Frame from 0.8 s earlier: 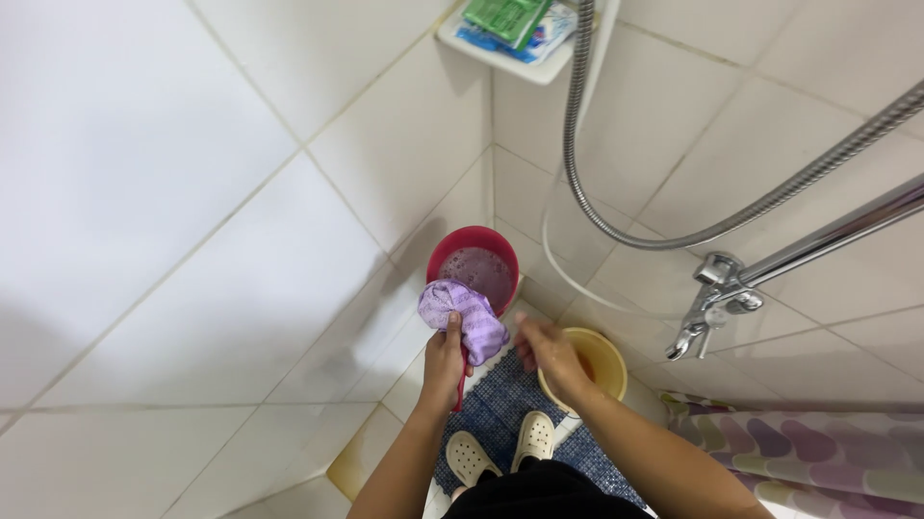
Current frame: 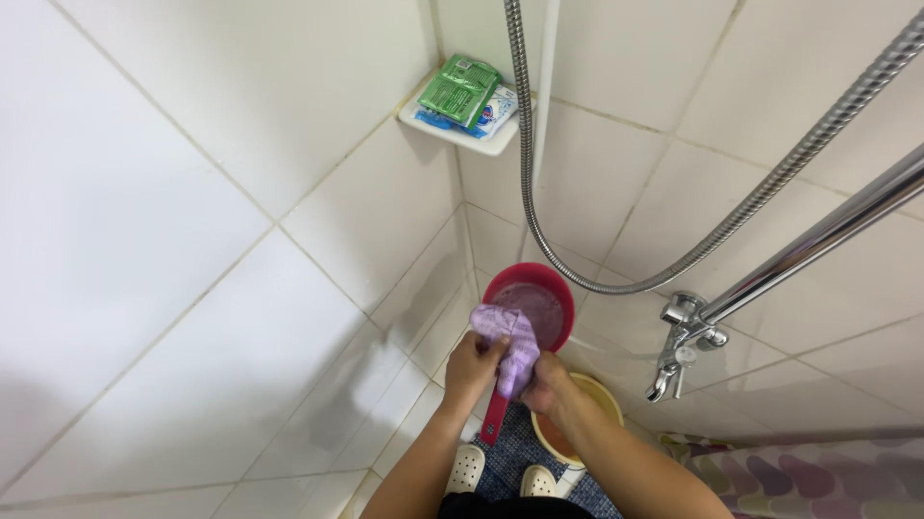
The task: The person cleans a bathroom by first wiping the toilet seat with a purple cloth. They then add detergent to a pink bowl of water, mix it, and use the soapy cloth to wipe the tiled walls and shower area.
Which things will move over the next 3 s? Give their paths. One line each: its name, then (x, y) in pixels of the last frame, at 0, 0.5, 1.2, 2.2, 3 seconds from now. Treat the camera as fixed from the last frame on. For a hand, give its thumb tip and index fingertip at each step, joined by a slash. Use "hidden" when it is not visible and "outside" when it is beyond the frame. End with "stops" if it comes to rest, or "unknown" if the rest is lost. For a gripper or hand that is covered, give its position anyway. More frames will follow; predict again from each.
purple cloth: (508, 340) (482, 298) (530, 344) (593, 327) outside
pink water dipper with handle: (528, 310) (538, 319) (565, 331) (590, 361) (638, 220)
left hand: (505, 338)/(490, 349) (443, 253)/(480, 257) (562, 364)/(551, 354) (594, 312)/(593, 307) outside
right hand: (524, 346)/(503, 342) (523, 349)/(508, 350) (561, 368)/(554, 389) (593, 381)/(593, 396) (646, 275)/(650, 303)

